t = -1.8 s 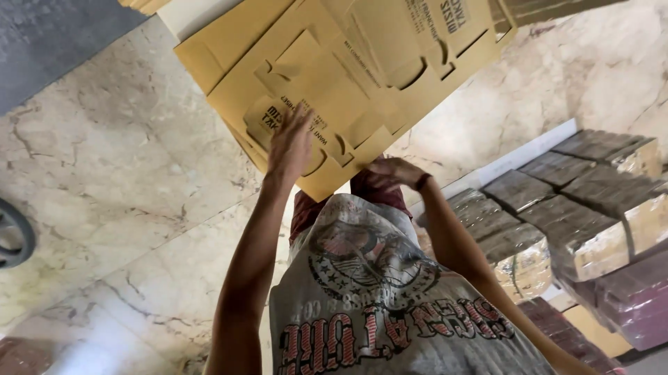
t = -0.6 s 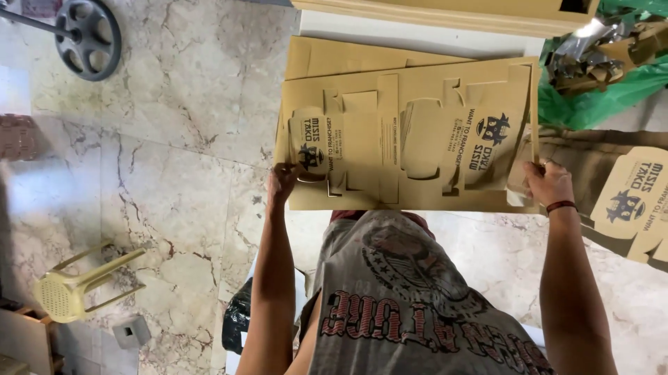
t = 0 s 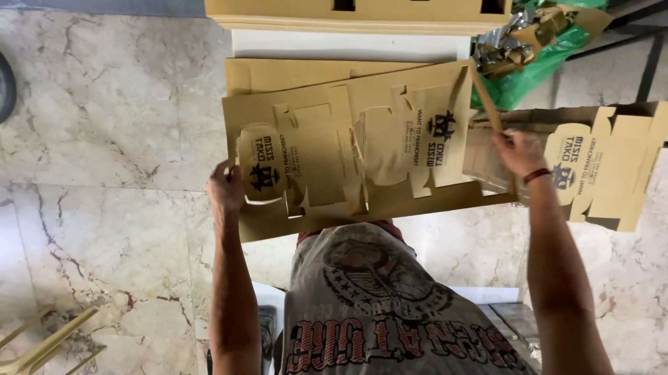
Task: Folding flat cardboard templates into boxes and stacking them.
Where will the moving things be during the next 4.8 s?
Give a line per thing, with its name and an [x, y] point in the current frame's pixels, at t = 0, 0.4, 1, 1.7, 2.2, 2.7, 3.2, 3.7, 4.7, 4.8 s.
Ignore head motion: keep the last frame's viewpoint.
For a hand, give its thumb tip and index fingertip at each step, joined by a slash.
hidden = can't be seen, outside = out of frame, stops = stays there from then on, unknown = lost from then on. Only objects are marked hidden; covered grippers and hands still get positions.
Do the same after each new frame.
die-cut cardboard outer frame: [360, 146] [366, 165] [391, 153] [400, 149] [409, 59] outside outside outside outside outside
bunch of printed cardboard box blanks: [297, 161] [305, 176] [305, 141] [310, 157] [310, 157] [310, 157] [310, 157] [310, 157] [304, 159] [301, 159]
left hand: [236, 167]/[236, 161] [246, 180]/[246, 175] [231, 147]/[229, 139] [267, 128]/[265, 113] outside outside [254, 3]/outside [245, 10]/outside [273, 200]/[256, 178] [264, 195]/[251, 176]
right hand: [493, 135]/[498, 140] [500, 163]/[498, 169] [568, 159]/[557, 166] [600, 136]/[586, 143] unknown

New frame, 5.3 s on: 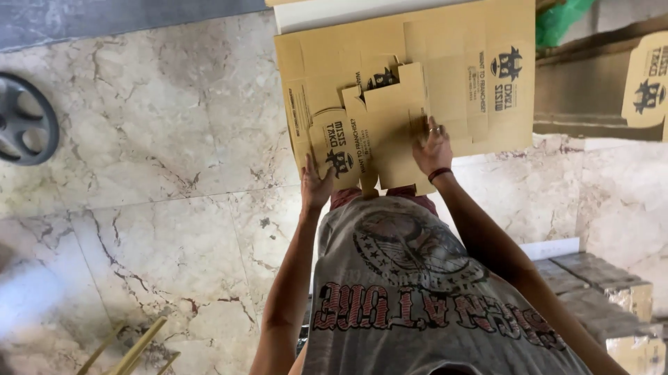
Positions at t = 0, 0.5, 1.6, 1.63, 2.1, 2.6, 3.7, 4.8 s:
bunch of printed cardboard box blanks: [374, 133] [392, 134] outside outside [657, 79] [643, 98] stops
printed die-cut cardboard sheet: [423, 73] [423, 73] [423, 73] [423, 73] [423, 73] [423, 73] [409, 85] [409, 88]
left hand: [337, 169]/[311, 152] [336, 159]/[334, 147] [637, 99]/[614, 52] [635, 94]/[622, 45] [595, 65]/[606, 40] [601, 61]/[636, 23] [294, 45]/[287, 30] [290, 43]/[285, 33]
right hand: [413, 140]/[429, 119] [445, 136]/[448, 127] outside outside [663, 141]/outside outside [509, 132]/[524, 134] [506, 136]/[521, 140]

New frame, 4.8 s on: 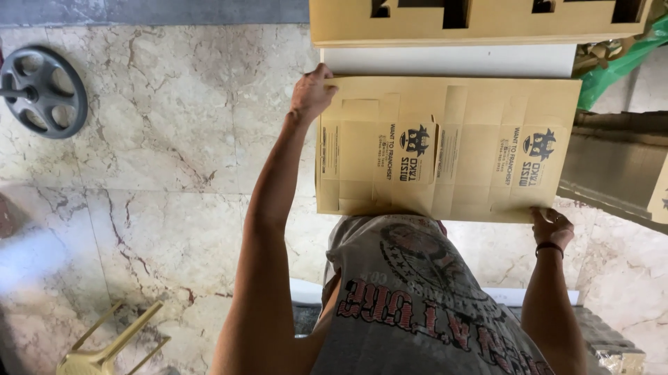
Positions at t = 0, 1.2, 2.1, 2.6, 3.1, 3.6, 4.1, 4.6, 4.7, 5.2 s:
printed die-cut cardboard sheet: [444, 148] [440, 143] [464, 160] [449, 158] [448, 159] [443, 162] [449, 160] [456, 152] [450, 152] [466, 164]
left hand: [334, 87]/[330, 78] [325, 178]/[322, 171] [309, 205]/[338, 188] [342, 211]/[333, 199] [342, 209]/[326, 193] [319, 228]/[313, 224] [363, 206]/[365, 209] [354, 203]/[355, 197] [357, 199]/[355, 194] [360, 221]/[355, 213]
right hand: [530, 204]/[544, 209] [510, 237]/[518, 239] [498, 248]/[497, 246] [471, 241]/[470, 238] [448, 210]/[426, 215] [455, 202]/[448, 201] [499, 207]/[479, 204] [547, 200]/[549, 201] [541, 198]/[544, 199] [576, 222]/[572, 215]

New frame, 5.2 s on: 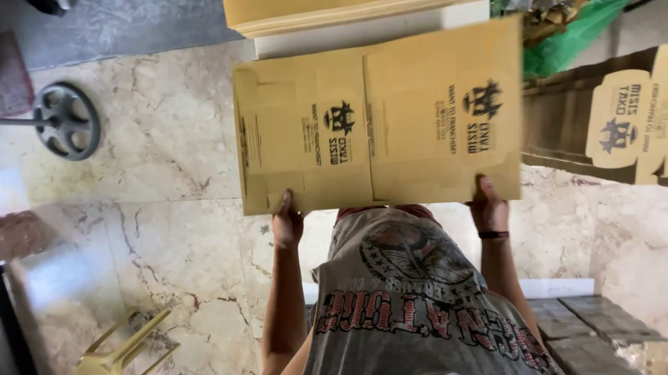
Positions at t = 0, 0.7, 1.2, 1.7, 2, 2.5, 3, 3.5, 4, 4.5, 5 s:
printed die-cut cardboard sheet: [374, 123] [370, 148] [366, 143] [369, 139] [369, 143] [370, 140] [377, 146] [384, 152] [382, 156] [382, 152] [384, 150]
left hand: [288, 189]/[288, 184] [330, 173]/[311, 156] [454, 159]/[452, 117] [429, 154]/[460, 127] [433, 156]/[461, 126] [419, 155]/[458, 132] [381, 186]/[421, 163] [384, 193]/[426, 172] [382, 195]/[429, 173] [403, 186]/[439, 164] [429, 190]/[452, 144]
right hand: [486, 167]/[489, 164] [469, 177]/[472, 179] [463, 181]/[478, 195] [481, 110]/[475, 120] [456, 87]/[464, 107] [514, 144]/[537, 140] [392, 208]/[393, 210] [392, 210]/[393, 217] [387, 214]/[390, 221] [425, 200]/[419, 203] [424, 192]/[424, 215]

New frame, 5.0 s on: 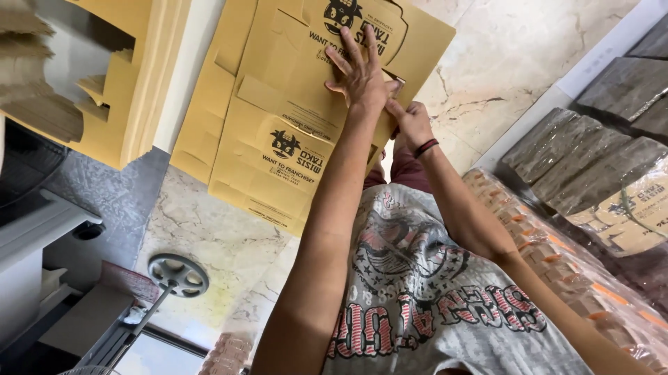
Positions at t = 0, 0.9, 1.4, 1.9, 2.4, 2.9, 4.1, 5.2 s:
printed die-cut cardboard sheet: [318, 104] [314, 94] [313, 92] [296, 121] [296, 121] [296, 121] [315, 116] [296, 141]
left hand: [397, 83]/[364, 25] [388, 85]/[373, 34] [372, 78]/[366, 43] [300, 207]/[283, 183] [261, 256]/[229, 230] [259, 208]/[260, 196] [252, 166]/[219, 158] [322, 107]/[312, 70]
right hand: [385, 100]/[405, 120] [425, 109]/[420, 110] [442, 135]/[430, 112] [379, 215]/[294, 164] [313, 315]/[240, 244] [292, 275]/[261, 213] [347, 170]/[362, 165] [319, 225]/[323, 232]

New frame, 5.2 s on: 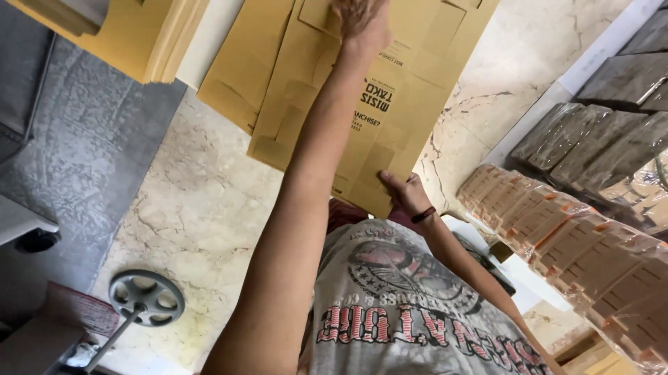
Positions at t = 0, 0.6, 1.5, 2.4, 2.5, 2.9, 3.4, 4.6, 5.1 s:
printed die-cut cardboard sheet: [376, 57] [375, 56] [370, 42] [355, 60] [355, 72] [360, 63] [364, 63] stops
left hand: [389, 39]/outside [360, 49]/[366, 26] [362, 33]/outside [364, 171]/[341, 122] [361, 170]/[341, 123] [361, 167]/[339, 123] [390, 136]/[358, 87] [382, 135]/[364, 84] [381, 134]/[364, 84]
right hand: [382, 174]/[385, 184] [380, 183]/[378, 172] [394, 202]/[404, 214] [360, 198]/[370, 205] [364, 198]/[374, 205] [384, 182]/[388, 188] [389, 145]/[397, 160] [387, 139]/[390, 148] [397, 152]/[410, 174]

